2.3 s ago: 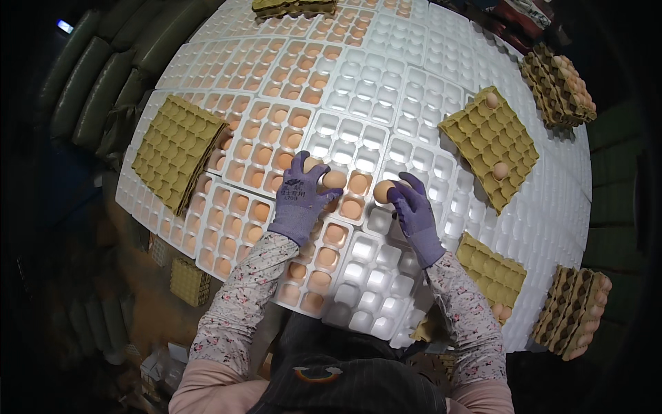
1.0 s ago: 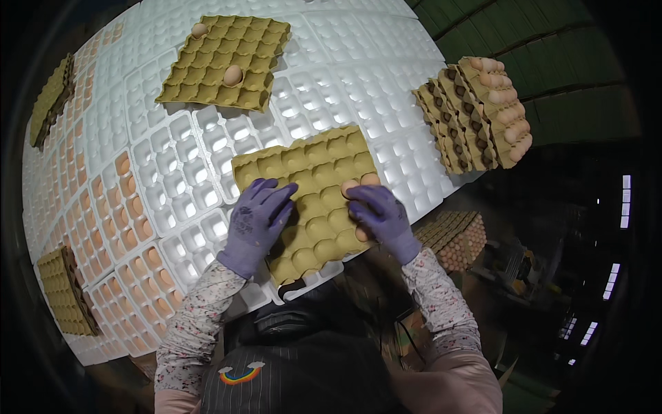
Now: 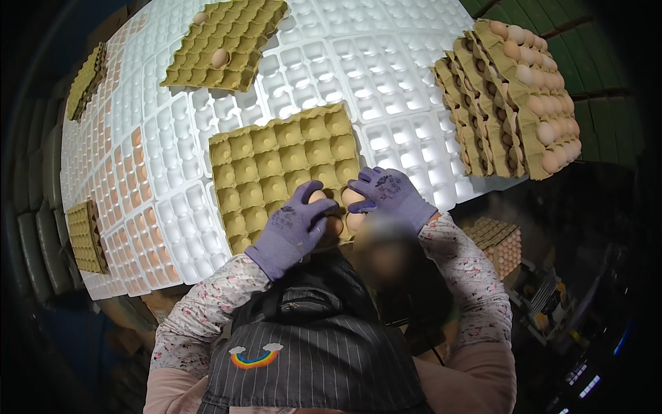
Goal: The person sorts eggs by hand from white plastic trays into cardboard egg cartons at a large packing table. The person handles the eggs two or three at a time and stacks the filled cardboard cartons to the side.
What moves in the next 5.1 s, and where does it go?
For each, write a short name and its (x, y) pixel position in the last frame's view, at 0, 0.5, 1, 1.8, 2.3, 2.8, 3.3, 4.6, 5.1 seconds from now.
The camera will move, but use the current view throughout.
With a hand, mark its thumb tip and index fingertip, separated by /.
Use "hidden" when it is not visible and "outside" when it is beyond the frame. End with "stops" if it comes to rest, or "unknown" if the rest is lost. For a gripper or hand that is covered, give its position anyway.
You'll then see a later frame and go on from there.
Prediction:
cardboard egg tray: (284, 174) (284, 174) (284, 174) (284, 174) (284, 174) (284, 174) (284, 174) (82, 240) (85, 222)
stack of empty cardboard trays: (86, 237) (86, 237) (86, 237) (86, 237) (86, 237) (86, 237) (86, 237) (86, 237) (91, 224)
handful of brown eggs: (325, 211) hidden hidden (166, 223) (132, 133) hidden hidden hidden hidden
handful of brown eggs: (355, 207) hidden hidden (236, 182) (147, 109) (150, 105) (150, 105) hidden hidden
left hand: (323, 222)/(330, 201) (322, 217)/(319, 200) (400, 214)/(399, 198) (150, 222)/(168, 213) (140, 140)/(135, 131) (122, 105)/(121, 97) (121, 104)/(112, 97) (96, 257)/(92, 260) (106, 259)/(96, 250)
right hand: (352, 205)/(356, 187) (341, 209)/(343, 191) (339, 169)/(344, 156) (207, 178)/(211, 172) (138, 122)/(134, 110) (129, 101)/(126, 93) (177, 146)/(167, 127) (173, 263)/(168, 233) (191, 265)/(191, 230)

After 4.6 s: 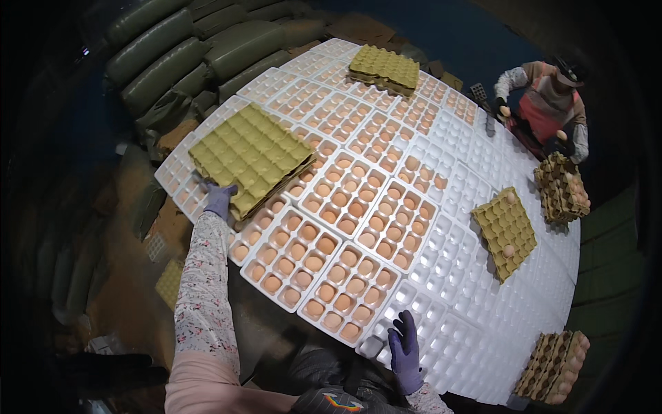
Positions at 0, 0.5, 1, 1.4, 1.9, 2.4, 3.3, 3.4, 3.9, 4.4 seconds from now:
cardboard egg tray: (248, 153) (270, 150) (351, 226) (326, 227) stops
stack of empty cardboard trays: (255, 166) (274, 161) (350, 236) (327, 233) stops
cardboard egg tray: (569, 367) (569, 367) (569, 367) (569, 367) (564, 367) (529, 364) (496, 371) (496, 375) (505, 357) (505, 357)
handful of brown eggs: hidden hidden hidden hidden hidden (519, 327) (519, 327) (519, 327) (508, 323) (500, 325)
handful of brown eggs: hidden hidden hidden hidden hidden (531, 332) (531, 332) (531, 332) (514, 327) (508, 331)
left hand: (239, 183)/(222, 171) (242, 197)/(243, 177) (336, 241)/(317, 220) (540, 349)/(539, 335) (555, 373)/(553, 356) (515, 366)/(509, 354) (414, 175)/(398, 163) (421, 172)/(405, 158) (510, 325)/(519, 312) (513, 328)/(508, 315)
right hand: (390, 336)/(406, 313) (420, 356)/(444, 338) (461, 387)/(477, 376) unknown

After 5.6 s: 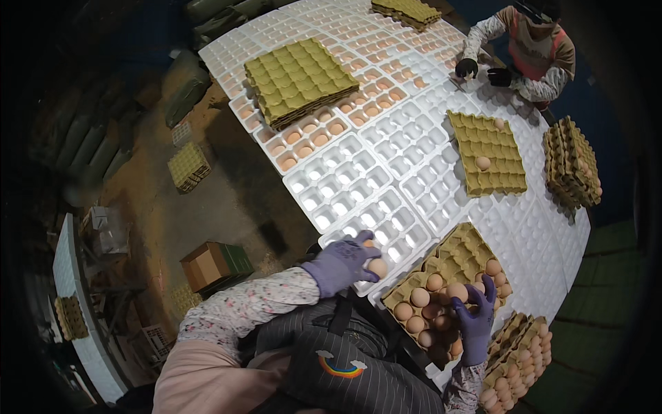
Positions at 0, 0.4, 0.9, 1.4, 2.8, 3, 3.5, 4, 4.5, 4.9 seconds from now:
handful of brown eggs: (373, 261) (298, 178) (308, 183) (308, 183) (308, 183) (308, 183) hidden hidden hidden hidden
handful of brown eggs: (464, 293) (339, 229) (320, 207) (320, 207) (320, 207) (320, 207) hidden hidden hidden hidden
handful of brown eggs: hidden hidden hidden (426, 295) (401, 300) (364, 222) (345, 151) hidden hidden hidden
handful of brown eggs: hidden hidden hidden (437, 321) (441, 322) (424, 280) (348, 179) (374, 188) hidden hidden
handful of brown eggs: hidden hidden hidden hidden hidden hidden hidden (511, 266) (512, 285) (507, 294)
left hand: (374, 277)/(376, 252) (296, 197)/(306, 179) (323, 173)/(330, 157) (403, 255)/(422, 248) (390, 321)/(405, 304) (365, 249)/(371, 223) (346, 164)/(358, 152) (380, 177)/(397, 165) (489, 277)/(502, 269) (471, 289)/(480, 275)
right hand: (450, 300)/(461, 286) (332, 239)/(344, 224) (327, 196)/(335, 178) (374, 287)/(384, 274) (424, 332)/(442, 316) (404, 293)/(423, 272) (343, 187)/(345, 168) (391, 215)/(404, 196) (514, 289)/(517, 281) (504, 292)/(501, 300)

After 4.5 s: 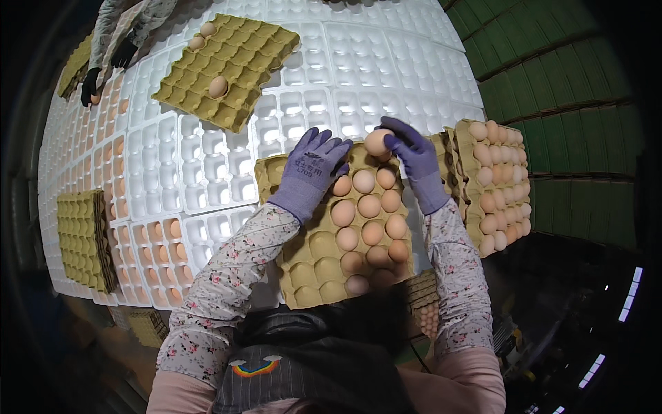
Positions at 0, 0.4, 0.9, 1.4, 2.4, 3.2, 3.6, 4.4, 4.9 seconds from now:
handful of brown eggs: (340, 178) (345, 184) (359, 165) (253, 215) (144, 193) stops
handful of brown eggs: (380, 144) (390, 149) (394, 169) (364, 197) (166, 189) stops
handful of brown eggs: hidden hidden hidden hidden hidden (314, 220) (327, 201) (340, 212) (292, 231)
handful of brown eggs: hidden hidden hidden hidden hidden (355, 196) (359, 185) (369, 196) (378, 222)
left hand: (346, 165)/(349, 141) (344, 193)/(337, 172) (366, 184)/(365, 169) (230, 195)/(267, 198) (168, 159)/(160, 137) (324, 216)/(328, 189) (308, 195)/(301, 175) (332, 210)/(329, 197) (277, 216)/(307, 214)
right hand: (389, 140)/(384, 125) (385, 148)/(395, 150) (383, 183)/(392, 168) (380, 169)/(348, 176) (183, 165)/(176, 142) (357, 173)/(362, 172) (353, 166)/(364, 170) (364, 201)/(359, 183) (360, 234)/(361, 199)

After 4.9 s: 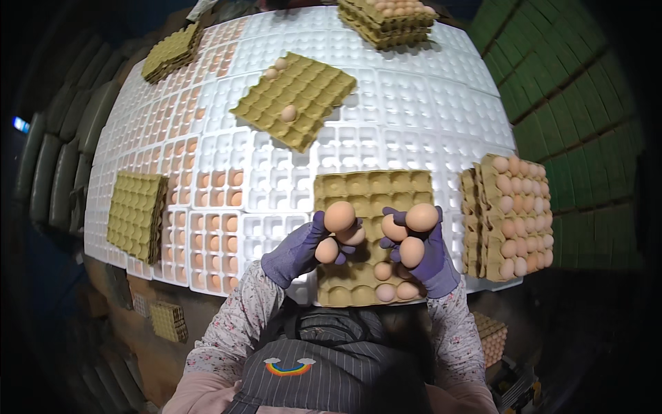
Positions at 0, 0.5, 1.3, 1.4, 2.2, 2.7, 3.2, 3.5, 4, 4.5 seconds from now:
handful of brown eggs: (339, 230) (204, 166) (217, 147) (217, 147) (217, 147) hidden hidden hidden hidden hidden
handful of brown eggs: (410, 230) (247, 158) (241, 134) (227, 141) (243, 147) hidden hidden hidden hidden hidden
handful of brown eggs: hidden hidden hidden hidden hidden hidden (394, 289) (386, 291) (389, 286) (411, 265)
handful of brown eggs: hidden hidden hidden hidden (419, 276) (419, 276) (440, 259) (426, 270) (428, 271) (435, 272)
left hand: (330, 215)/(353, 222) (212, 174)/(206, 161) (231, 139)/(228, 125) (227, 156)/(221, 142) (233, 158)/(231, 146) (290, 221)/(299, 207) (384, 278)/(395, 261) (382, 281)/(382, 276) (385, 297)/(381, 279) (414, 282)/(411, 268)
right hand: (394, 239)/(398, 214) (250, 162)/(253, 158) (238, 133)/(238, 116) (230, 138)/(225, 122) (246, 139)/(250, 131) (354, 263)/(363, 250) (445, 252)/(442, 241) (424, 273)/(428, 251) (421, 274)/(426, 254) (429, 291)/(430, 272)

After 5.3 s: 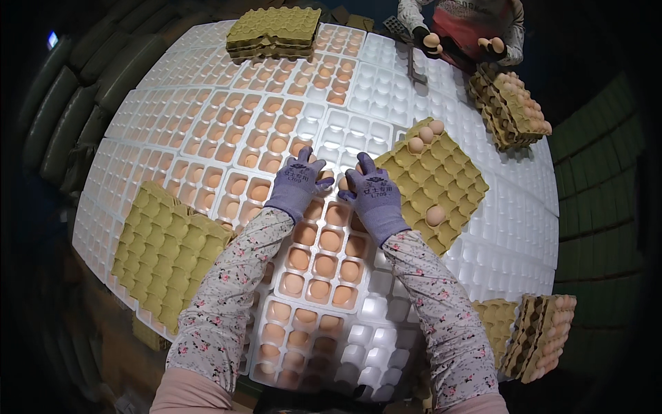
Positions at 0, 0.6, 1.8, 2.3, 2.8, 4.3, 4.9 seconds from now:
cardboard egg tray: (491, 331) (491, 331) (491, 331) (491, 331) (491, 331) (175, 238) (207, 326)
cardboard egg tray: (551, 336) (551, 336) (551, 336) (551, 336) (551, 336) (465, 360) (454, 345)
cardboard tray with a few eggs: (432, 183) (432, 183) (432, 189) (356, 148) (242, 141) (249, 149) (249, 149)
handful of brown eggs: (351, 178) (361, 152) (347, 170) (347, 170) (347, 170) hidden hidden
left hand: (325, 180)/(320, 163) (312, 154)/(308, 136) (394, 186)/(382, 174) (284, 169)/(274, 146) (196, 160)/(189, 144) (166, 287)/(143, 274) (414, 324)/(428, 310)
right hand: (345, 193)/(350, 176) (360, 129)/(360, 126) (464, 224)/(486, 219) (403, 197)/(428, 172) (265, 182)/(287, 152) (445, 359)/(458, 329) (457, 310)/(455, 297)

